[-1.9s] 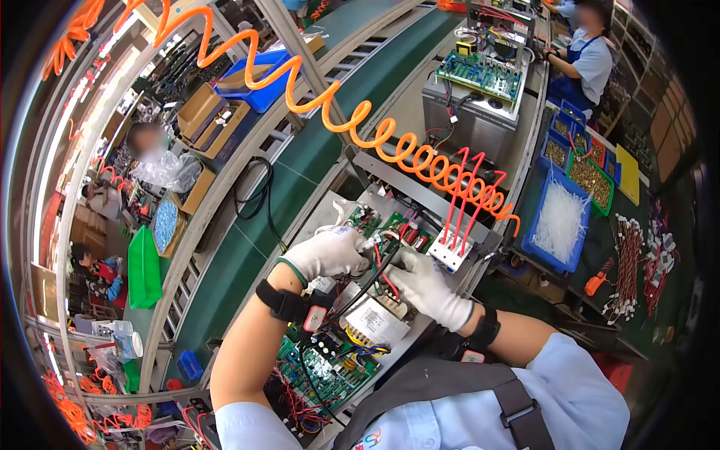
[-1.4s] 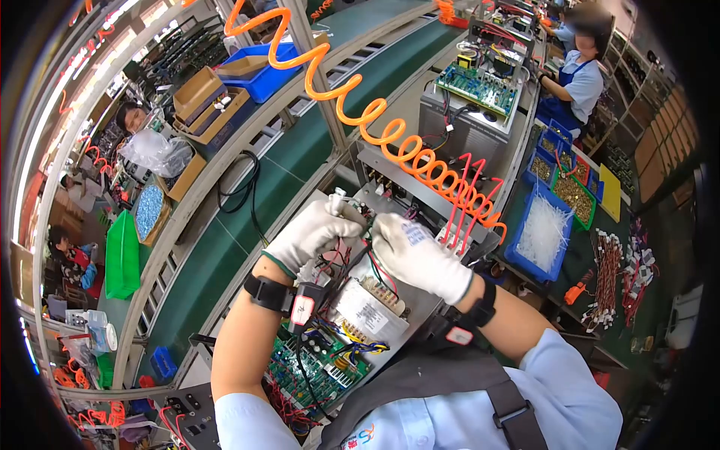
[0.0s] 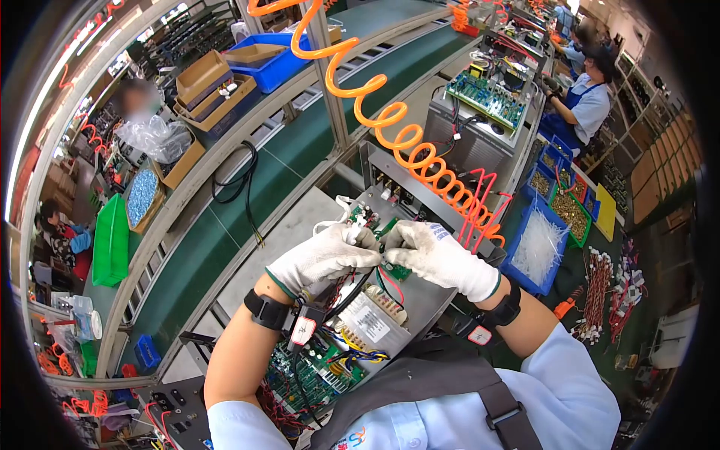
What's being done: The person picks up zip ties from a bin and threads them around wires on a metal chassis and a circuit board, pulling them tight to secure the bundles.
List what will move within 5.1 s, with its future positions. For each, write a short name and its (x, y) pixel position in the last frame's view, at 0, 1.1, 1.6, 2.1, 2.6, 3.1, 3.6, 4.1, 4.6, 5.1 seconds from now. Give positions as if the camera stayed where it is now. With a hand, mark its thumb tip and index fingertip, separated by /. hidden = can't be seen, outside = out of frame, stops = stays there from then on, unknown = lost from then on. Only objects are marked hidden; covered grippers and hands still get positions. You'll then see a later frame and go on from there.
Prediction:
bunch of white zip ties: (353, 233) (365, 272) (356, 260) (357, 242) (367, 258) (374, 261) (369, 263) (364, 243) (351, 252) (332, 264)
bundle of white, red and black wires: (360, 276) (368, 243) (366, 249) (362, 252) (367, 244) (376, 249) (375, 246) (361, 234) hidden hidden
left hand: (381, 260)/(372, 264) (367, 280)/(367, 223) (379, 272)/(368, 227) (385, 252)/(373, 231) (365, 262)/(351, 207) (367, 267)/(357, 211) (368, 267)/(361, 255) (380, 254)/(375, 261) (364, 267)/(362, 260) (341, 274)/(347, 268)
right hand: (390, 259)/(391, 256) (397, 232)/(396, 227) (372, 236)/(369, 234) (363, 231)/(354, 227) (368, 225)/(355, 221) (382, 227)/(375, 220) (372, 219)/(375, 214) (390, 238)/(385, 236) (355, 238)/(365, 252) (342, 257)/(319, 245)

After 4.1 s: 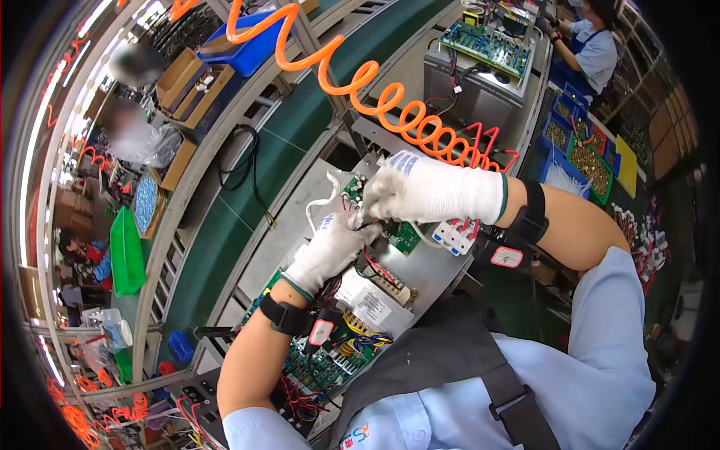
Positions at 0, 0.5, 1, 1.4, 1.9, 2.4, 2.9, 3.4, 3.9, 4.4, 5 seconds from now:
bunch of white zip ties: (359, 219) (339, 234) (311, 254) (287, 271) (238, 304) (258, 216) (300, 199) (336, 281) (323, 209) (331, 203) (313, 191)
bundle of white, red and black wires: (351, 211) hidden hidden hidden hidden (305, 264) (348, 240) stops
left hand: (376, 230)/(373, 237) (363, 244)/(361, 236) (320, 265)/(329, 255) (300, 320)/(310, 303) (277, 316)/(294, 326) (263, 210)/(280, 199) (310, 213)/(313, 219) (323, 284)/(326, 272) (316, 218)/(314, 216) (342, 220)/(340, 226) (336, 205)/(343, 212)
right hand: (379, 214)/(376, 212) (341, 219)/(357, 231) (305, 254)/(277, 244) (301, 304)/(281, 284) (261, 273)/(266, 255) (300, 174)/(315, 174) (361, 219)/(366, 206) (347, 226)/(354, 181) (352, 225)/(356, 177) (373, 211)/(367, 185) (364, 206)/(362, 188)

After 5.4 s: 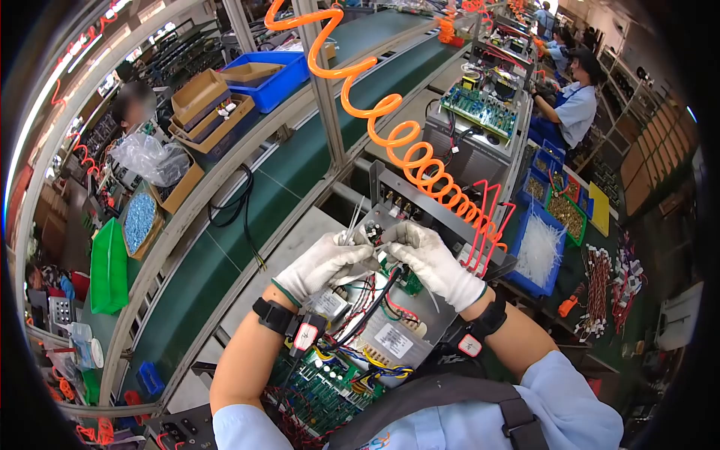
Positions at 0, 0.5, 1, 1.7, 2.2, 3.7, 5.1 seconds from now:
bunch of white zip ties: (348, 235) (348, 237) (355, 258) (370, 288) (342, 250) (359, 246) (261, 296)
bundle of white, red and black wires: (377, 279) (375, 280) (374, 278) (379, 267) (374, 279) (374, 278) (357, 309)
left hand: (371, 247)/(373, 255) (372, 252)/(373, 257) (364, 266)/(358, 260) (359, 293)/(366, 243) (350, 259)/(342, 256) (368, 261)/(360, 270) (289, 288)/(307, 279)
right hand: (389, 247)/(385, 244) (384, 252)/(379, 249) (389, 236)/(384, 226) (379, 235)/(377, 228) (400, 220)/(389, 206) (370, 239)/(367, 245) (366, 203)/(355, 185)

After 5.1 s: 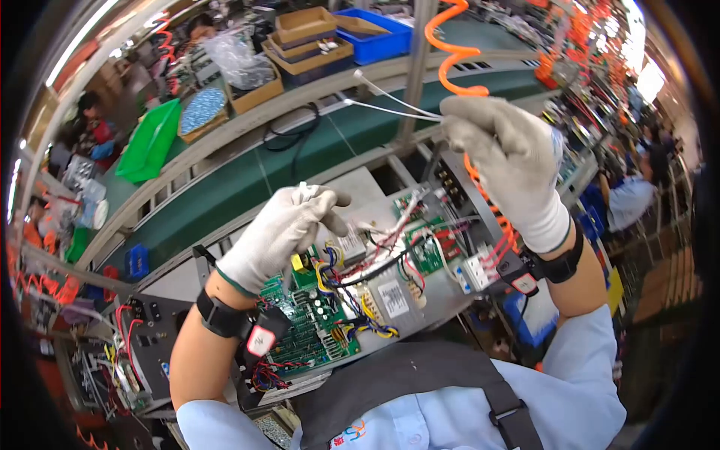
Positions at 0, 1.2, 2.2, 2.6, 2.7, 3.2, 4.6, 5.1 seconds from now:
bunch of white zip ties: (306, 193) (311, 273) (353, 263) (382, 252) (383, 255) (363, 252) (363, 247) (361, 246)
bundle of white, red and black wires: (382, 245) (382, 245) (372, 239) (391, 243) (396, 242) (384, 229) (384, 245) (384, 242)
left hand: (338, 192)/(351, 200) (331, 268)/(339, 251) (350, 262)/(357, 248) (377, 254)/(379, 227) (374, 261)/(377, 231) (360, 250)/(362, 235) (369, 251)/(357, 262) (373, 248)/(353, 248)
right hand: (442, 138)/(438, 123) (345, 222)/(329, 212) (374, 246)/(391, 240) (375, 250)/(371, 248) (377, 248)/(381, 247) (373, 237)/(382, 247) (371, 246)/(376, 250) (376, 246)/(381, 250)

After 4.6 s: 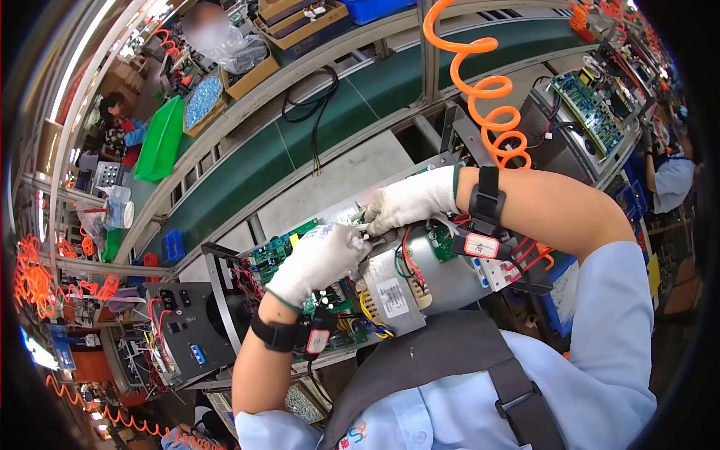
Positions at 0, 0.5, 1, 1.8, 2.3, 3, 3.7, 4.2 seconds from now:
bundle of white, red and black wires: (382, 238) (381, 236) (382, 237) (383, 230) stops
left hand: (365, 246)/(355, 256) (371, 242)/(354, 239) (373, 234)/(368, 226) (368, 249)/(360, 229) (368, 252)/(360, 230) (369, 256)/(364, 246) (367, 255)/(364, 245) (370, 257)/(366, 253)
right hand: (371, 236)/(381, 238) (374, 239)/(384, 241) (384, 241)/(386, 229) (389, 228)/(389, 221) (392, 223)/(390, 216) (390, 226)/(389, 217) (393, 220)/(384, 217) (383, 216)/(392, 211)

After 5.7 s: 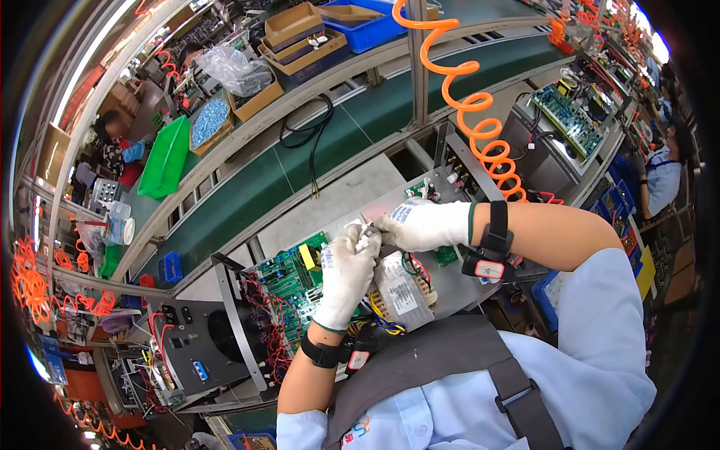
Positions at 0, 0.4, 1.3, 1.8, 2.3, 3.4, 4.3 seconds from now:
bunch of white zip ties: (363, 240) (352, 238) (352, 261) (357, 241) (360, 234) (325, 255) (329, 339)
bundle of white, red and black wires: (382, 245) (380, 244) (383, 246) (383, 244) (384, 246) (376, 246) (366, 260)
left hand: (374, 235)/(373, 238) (377, 232)/(375, 236) (377, 250)/(373, 244) (379, 247)/(349, 222) (379, 235)/(375, 230) (347, 244)/(353, 232) (332, 324)/(339, 311)
right hand: (384, 241)/(383, 231) (384, 247)/(378, 241) (383, 245)/(380, 243) (382, 243)/(380, 238) (385, 244)/(382, 242) (396, 248)/(387, 239) (370, 239)/(354, 221)

